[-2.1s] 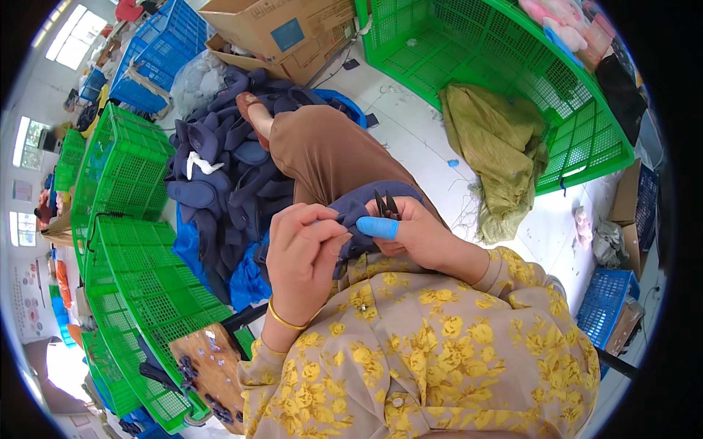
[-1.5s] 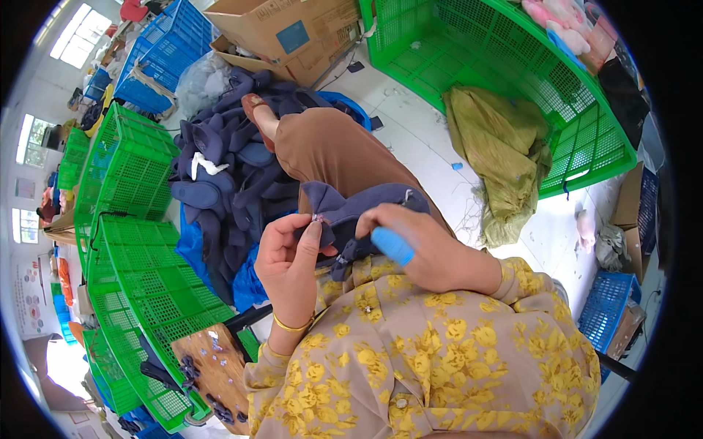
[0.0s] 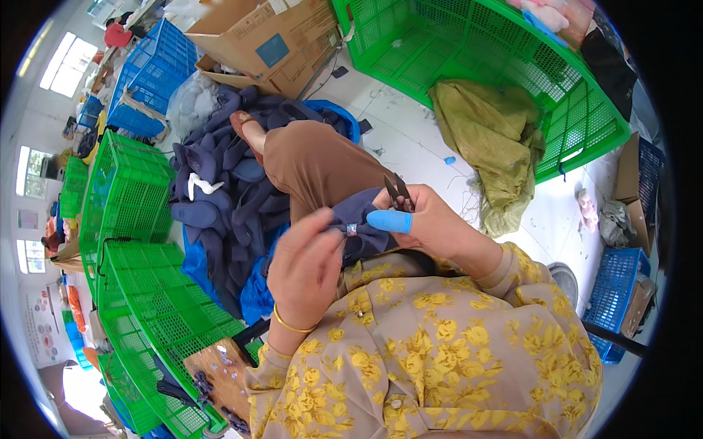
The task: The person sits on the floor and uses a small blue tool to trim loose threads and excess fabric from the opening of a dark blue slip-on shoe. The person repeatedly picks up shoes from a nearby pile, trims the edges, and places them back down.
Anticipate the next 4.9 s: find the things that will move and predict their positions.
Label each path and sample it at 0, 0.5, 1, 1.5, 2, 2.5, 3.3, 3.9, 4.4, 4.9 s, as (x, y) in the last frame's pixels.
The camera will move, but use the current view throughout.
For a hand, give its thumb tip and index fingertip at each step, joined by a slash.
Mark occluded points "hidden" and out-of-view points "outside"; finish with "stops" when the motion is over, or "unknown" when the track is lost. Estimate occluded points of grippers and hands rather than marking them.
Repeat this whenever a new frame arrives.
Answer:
black thread snips: (401, 198) (389, 218) (383, 216) (374, 236) (382, 219) (392, 227) (403, 261) (401, 280) (396, 281) (397, 286)
dark blue fabric bow with gem: (351, 229) (344, 237) (345, 237) (341, 247) (346, 238) (344, 244) (349, 268) (350, 279) (355, 284) (366, 287)
left hand: (336, 242)/(329, 228) (332, 238)/(336, 230) (332, 237)/(334, 231) (332, 246)/(329, 226) (343, 253)/(337, 249) (346, 257)/(339, 238) (343, 278)/(340, 269) (348, 286)/(344, 268) (350, 289)/(351, 273) (354, 290)/(357, 277)
right hand: (372, 218)/(377, 220) (364, 237)/(370, 229) (363, 240)/(359, 224) (353, 261)/(353, 247) (355, 245)/(347, 222) (359, 247)/(352, 234) (404, 258)/(369, 257) (408, 272)/(368, 270) (406, 274)/(368, 279) (399, 279)/(372, 284)

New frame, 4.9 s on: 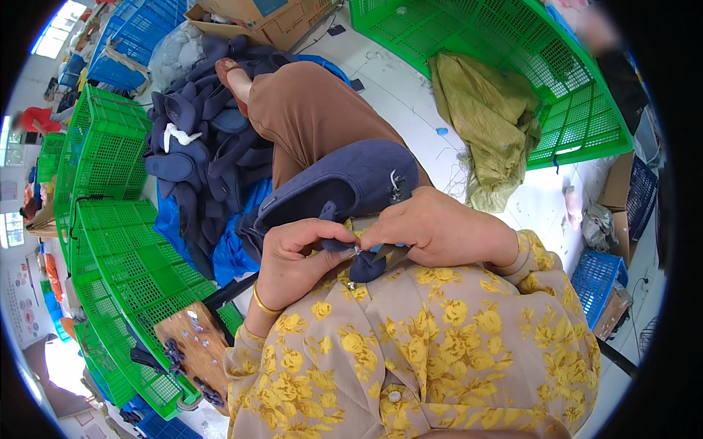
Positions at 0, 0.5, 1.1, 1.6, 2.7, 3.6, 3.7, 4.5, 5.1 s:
dark blue slip-on shoe: (335, 183) (335, 183) (335, 183) (335, 183) (335, 183) (348, 183) (346, 182) (329, 186) (334, 167)
black thread snips: (395, 252) (393, 248) (370, 238) (377, 228) hidden (434, 191) (430, 190) (409, 150) (408, 155)
dark blue fabric bow with gem: (358, 251) (360, 253) (338, 227) (339, 218) (374, 199) (392, 191) (389, 190) (370, 148) (365, 158)
left hand: (344, 254)/(348, 238) (353, 258)/(353, 242) (345, 222)/(342, 207) (347, 218)/(349, 206) (363, 205)/(369, 197) (330, 202)/(331, 192) (334, 203)/(335, 192) (374, 221)/(379, 208) (344, 184)/(349, 182)
right hand: (397, 244)/(367, 247) (396, 245)/(369, 242) (375, 222)/(357, 216) (373, 212)/(354, 200) (494, 185)/(487, 159) (401, 202)/(399, 196) (399, 199)/(396, 194) (381, 156)/(378, 153) (378, 163)/(373, 163)

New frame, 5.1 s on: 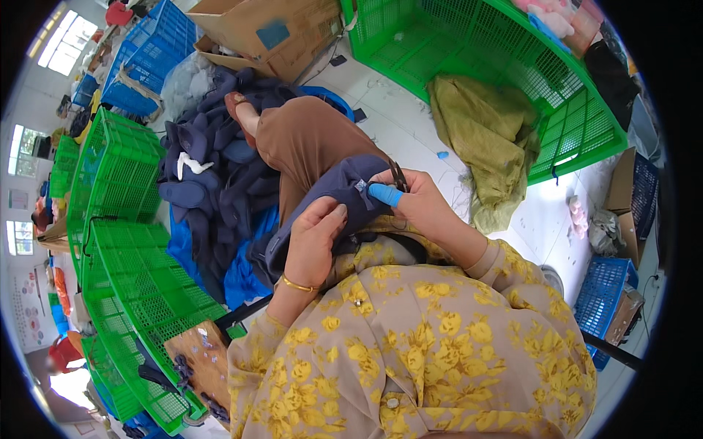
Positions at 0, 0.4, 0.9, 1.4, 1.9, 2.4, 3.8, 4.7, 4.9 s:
black thread snips: (400, 181) (389, 179) (376, 198) (464, 170) (531, 148) (400, 194) (352, 204) (361, 207) (358, 210)
dark blue fabric bow with gem: (360, 185) (350, 188) (347, 201) (341, 205) (346, 208) (347, 209) (335, 207) (341, 209) (342, 212)
left hand: (342, 210)/(348, 208) (335, 205)/(342, 202) (341, 204)/(338, 212) (335, 200)/(337, 194) (340, 203)/(343, 196) (337, 201)/(336, 202) (333, 204)/(325, 206) (334, 208)/(329, 212) (336, 213)/(330, 214)
right hand: (372, 189)/(368, 190) (361, 188)/(362, 191) (357, 203)/(356, 201) (406, 168)/(404, 166) (520, 138)/(520, 141) (379, 202)/(382, 188) (345, 213)/(346, 195) (353, 211)/(350, 196) (360, 217)/(351, 198)

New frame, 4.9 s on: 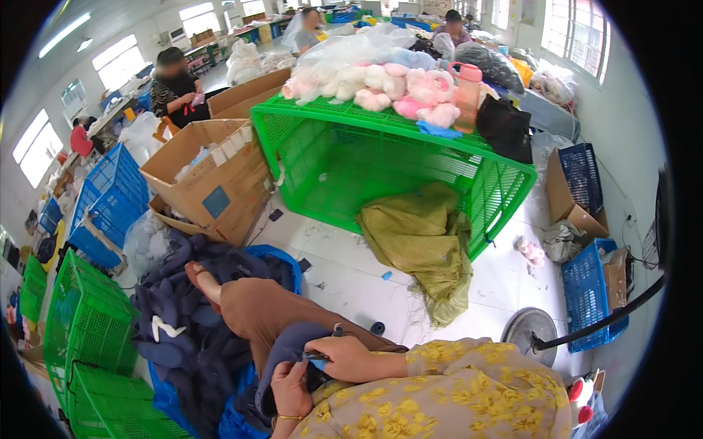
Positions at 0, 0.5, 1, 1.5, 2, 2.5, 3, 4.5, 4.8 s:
black thread snips: (317, 356) (320, 351) (323, 347) (335, 336) (328, 347) (325, 354) (323, 355) (328, 363) (324, 364)

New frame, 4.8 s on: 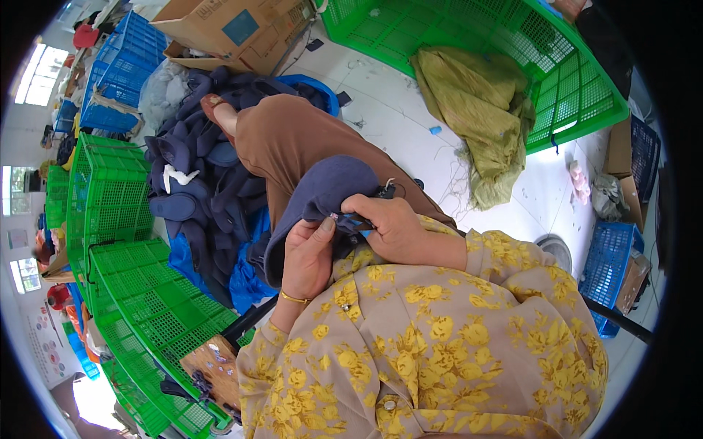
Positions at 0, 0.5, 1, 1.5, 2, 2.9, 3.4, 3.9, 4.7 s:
black thread snips: (358, 223) (357, 223) (378, 187) (397, 128) (477, 111) (376, 233) (364, 240) (362, 238) (380, 207)
dark blue fabric bow with gem: (333, 216) (332, 218) (335, 217) (341, 221) (343, 223) (342, 222) (344, 220) (351, 216) (359, 214)
left hand: (327, 222)/(332, 204) (327, 223)/(333, 205) (339, 225)/(349, 215) (339, 223)/(345, 216) (339, 223)/(345, 210) (337, 225)/(343, 207) (341, 222)/(338, 221) (352, 223)/(345, 225) (345, 217)/(351, 217)
right hand: (361, 223)/(349, 211) (362, 226)/(352, 209) (347, 216)/(339, 203) (375, 114)/(369, 116) (442, 125)/(434, 115) (386, 228)/(363, 214) (379, 231)/(373, 222) (378, 230)/(376, 225) (392, 202)/(367, 203)

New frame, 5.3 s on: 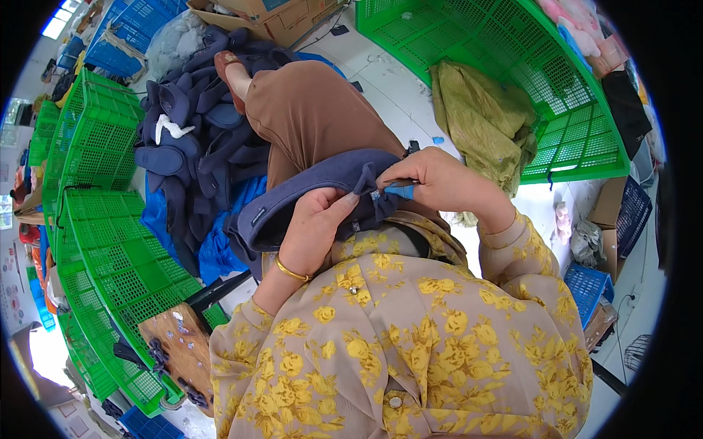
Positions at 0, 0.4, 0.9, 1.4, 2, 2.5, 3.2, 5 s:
dark blue slip-on shoe: (313, 182) (315, 181) (313, 182) (312, 183) (311, 187) (310, 190) (307, 193) (347, 143)
black thread snips: (400, 183) (389, 184) (390, 183) (389, 187) (380, 190) (361, 200) (373, 169) (401, 215)
dark blue fabric bow with gem: (373, 195) (367, 195) (368, 198) (368, 200) (359, 201) (349, 214) hidden (353, 217)
left hand: (357, 197)/(364, 203) (353, 196)/(358, 205) (352, 198)/(361, 199) (353, 201)/(363, 202) (349, 203)/(358, 206) (348, 202)/(357, 200) (352, 209)/(360, 199) (346, 226)/(339, 215)
right hand: (405, 189)/(379, 187) (403, 187)/(375, 186) (393, 190)/(376, 189) (391, 195)/(379, 189) (379, 199)/(377, 178) (366, 205)/(355, 165) (373, 203)/(358, 204) (396, 216)/(375, 206)

